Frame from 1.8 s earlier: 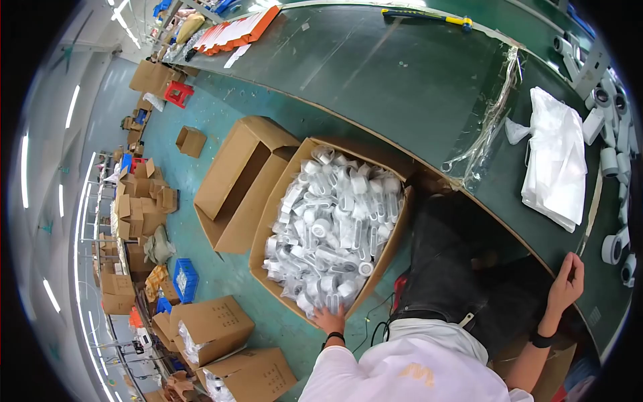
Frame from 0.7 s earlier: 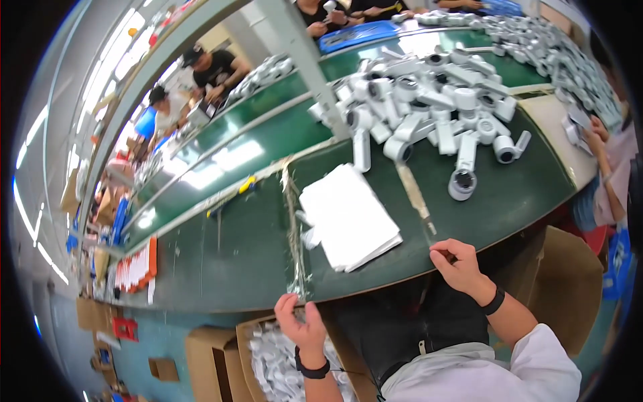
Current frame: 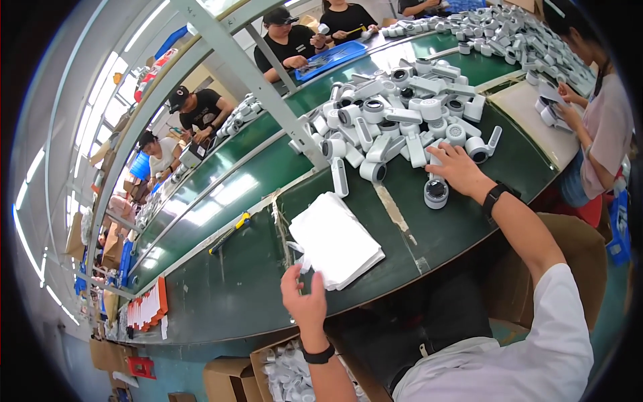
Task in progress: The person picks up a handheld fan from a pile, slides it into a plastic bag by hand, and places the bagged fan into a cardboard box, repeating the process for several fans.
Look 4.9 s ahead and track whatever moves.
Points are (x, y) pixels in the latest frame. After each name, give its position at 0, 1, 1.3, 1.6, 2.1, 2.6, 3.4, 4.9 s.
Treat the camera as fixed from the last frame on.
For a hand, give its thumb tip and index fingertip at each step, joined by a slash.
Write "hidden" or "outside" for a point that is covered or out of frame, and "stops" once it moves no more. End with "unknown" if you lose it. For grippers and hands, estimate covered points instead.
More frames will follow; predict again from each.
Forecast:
white handheld fan: (436, 185) (411, 252) (408, 251) (412, 242) (411, 247) (433, 237) (416, 268) (353, 275)
clear plastic bag: hidden (364, 263) (381, 266) (378, 266) (378, 268) (395, 257) (398, 249) (365, 276)
left hand: (310, 273)/(295, 267) (365, 275)/(359, 270) (382, 281)/(384, 275) (372, 284)/(371, 278) (358, 278)/(370, 276) (371, 265)/(383, 268) (393, 268)/(392, 263) (368, 298)/(365, 274)
right hand: (446, 172)/(430, 167) (405, 284)/(405, 270) (394, 284)/(395, 261) (401, 272)/(402, 259) (401, 278)/(403, 262) (424, 262)/(427, 244) (431, 280)/(420, 247) (418, 272)/(413, 264)

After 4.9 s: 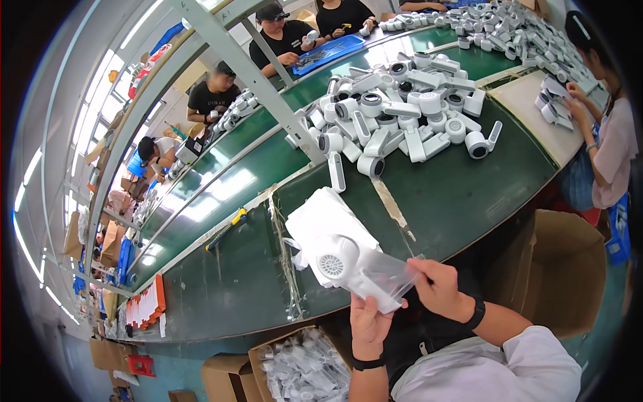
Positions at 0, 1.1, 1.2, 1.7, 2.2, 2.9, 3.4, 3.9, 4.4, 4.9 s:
white handheld fan: (352, 271) (322, 275) (299, 284) (251, 289) (258, 288) stops
white handheld fan: (482, 143) (482, 143) (482, 143) (482, 144) (455, 185) (416, 250) (413, 248) (411, 231) (419, 243) (415, 280)
clear plastic bag: (364, 273) (334, 276) (307, 284) (254, 292) (261, 291) stops
clear plastic bag: hidden hidden hidden hidden hidden hidden (368, 264) (374, 271) (382, 260) (395, 238)
left hand: (367, 295)/(363, 271) (346, 294)/(330, 276) (321, 301)/(301, 288) (266, 298)/(242, 298) (331, 275)/(317, 264) (349, 257)/(345, 255) (367, 264)/(362, 260) (352, 270)/(359, 266) (365, 267)/(367, 261) (389, 266)/(389, 261)
right hand: (417, 269)/(412, 260) (391, 310)/(395, 305) (403, 307)/(408, 303) (503, 155)/(491, 133) (467, 206)/(465, 189) (424, 277)/(418, 254) (401, 284)/(401, 257) (395, 263)/(402, 246) (419, 276)/(420, 244) (428, 289)/(409, 257)

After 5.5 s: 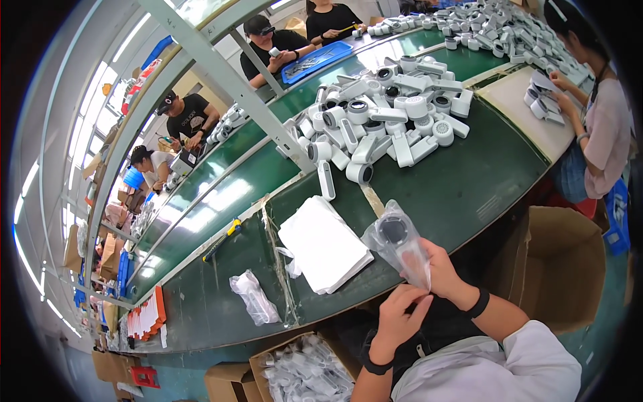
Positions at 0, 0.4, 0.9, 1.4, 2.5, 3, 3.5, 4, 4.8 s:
white handheld fan: (401, 244) (381, 258) (258, 306) (238, 303) stops
white handheld fan: (401, 144) (401, 144) (401, 144) (401, 144) (377, 145) (413, 175) (425, 229) (414, 240) (410, 242)
clear plastic bag: (399, 244) (384, 264) (271, 309) (238, 303) stops
left hand: (418, 294)/(417, 289) (390, 288)/(388, 271) (279, 328)/(268, 322) (253, 315)/(236, 315) (300, 294)/(303, 295) (322, 284)/(314, 280) (339, 261)/(334, 260) (337, 263)/(331, 259) (332, 265)/(330, 263)
right hand: (403, 260)/(402, 241) (393, 273)/(394, 258) (390, 281)/(389, 270) (393, 264)/(394, 260) (371, 168)/(381, 147) (446, 213)/(417, 195) (434, 277)/(419, 254) (418, 280)/(410, 264) (413, 280)/(407, 266)

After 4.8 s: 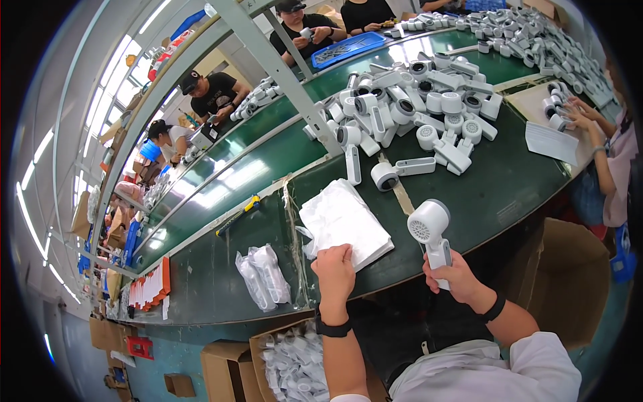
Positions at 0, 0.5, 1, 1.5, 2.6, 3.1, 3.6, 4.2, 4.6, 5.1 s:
white handheld fan: (432, 235) (432, 236) (428, 237) (395, 223) (405, 223) (420, 284) (406, 260) (405, 245) (396, 253) (344, 258)
clear plastic bag: hidden hidden hidden (376, 248) (382, 257) (394, 239) (387, 230) (403, 239) (395, 244) (356, 256)
left hand: (351, 250)/(349, 247) (338, 246)/(336, 240) (348, 250)/(344, 241) (363, 259)/(360, 248) (359, 254)/(366, 258) (377, 248)/(382, 247) (385, 263)/(384, 252) (423, 282)/(422, 275) (403, 275)/(401, 262) (364, 284)/(361, 266)
right hand: (432, 273)/(427, 259) (431, 274)/(426, 260) (422, 280)/(421, 260) (389, 258)/(395, 245) (397, 259)/(408, 241) (442, 297)/(427, 254) (417, 276)/(409, 247) (416, 259)/(413, 241) (407, 261)/(408, 253) (417, 266)/(415, 260)

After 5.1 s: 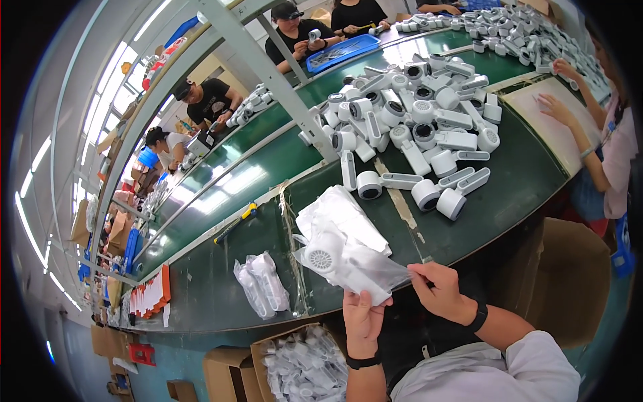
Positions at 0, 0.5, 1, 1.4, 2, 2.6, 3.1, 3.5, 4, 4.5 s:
white handheld fan: (340, 267) (217, 315) (244, 290) stops
white handheld fan: (458, 198) (458, 198) (458, 198) (458, 198) (457, 207) (445, 238) (423, 253) (413, 258) (410, 236) (437, 265)
clear plastic bag: (352, 265) (219, 315) (242, 290) stops
clear plastic bag: hidden hidden hidden hidden hidden hidden (358, 252) (365, 256) (381, 268) (389, 250)
left hand: (362, 291)/(358, 272) (246, 326)/(234, 326) (254, 308)/(248, 308) (251, 321)/(247, 318) (360, 259)/(352, 254) (354, 252)/(349, 251) (367, 260)/(362, 259) (372, 264)/(370, 263) (372, 266)/(373, 263) (381, 257)/(385, 258)
right hand: (414, 272)/(412, 266) (406, 268)/(405, 259) (408, 265)/(409, 259) (476, 196)/(474, 178) (483, 216)/(481, 200) (446, 269)/(443, 252) (424, 286)/(421, 268) (414, 291)/(414, 271) (401, 270)/(410, 252) (443, 286)/(436, 267)

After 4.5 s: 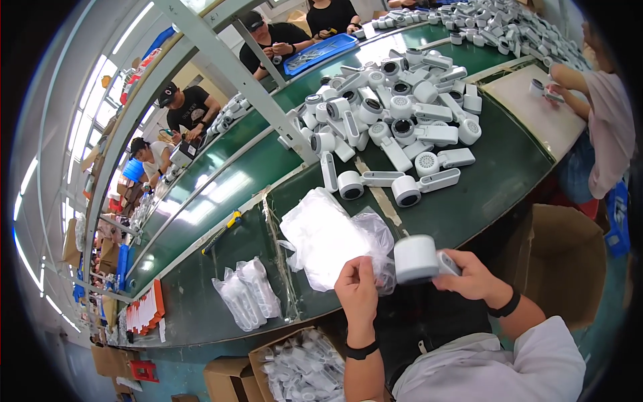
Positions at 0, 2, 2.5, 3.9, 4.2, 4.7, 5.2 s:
white handheld fan: (424, 261) (364, 282) (375, 271) (224, 312) (225, 305) (219, 309) (219, 309)
clear plastic bag: (375, 249) (372, 274) (376, 262) (222, 311) (223, 303) (218, 309) (218, 309)
left hand: (367, 258)/(371, 258) (376, 283)/(383, 267) (395, 294)/(383, 278) (236, 325)/(222, 321) (237, 318)/(224, 315) (325, 298)/(314, 283) (344, 279)/(342, 274)
right hand: (433, 282)/(424, 263) (406, 266)/(403, 263) (405, 279)/(407, 234) (399, 248)/(399, 250) (397, 249)/(397, 250) (436, 195)/(429, 176) (431, 211)/(433, 196)

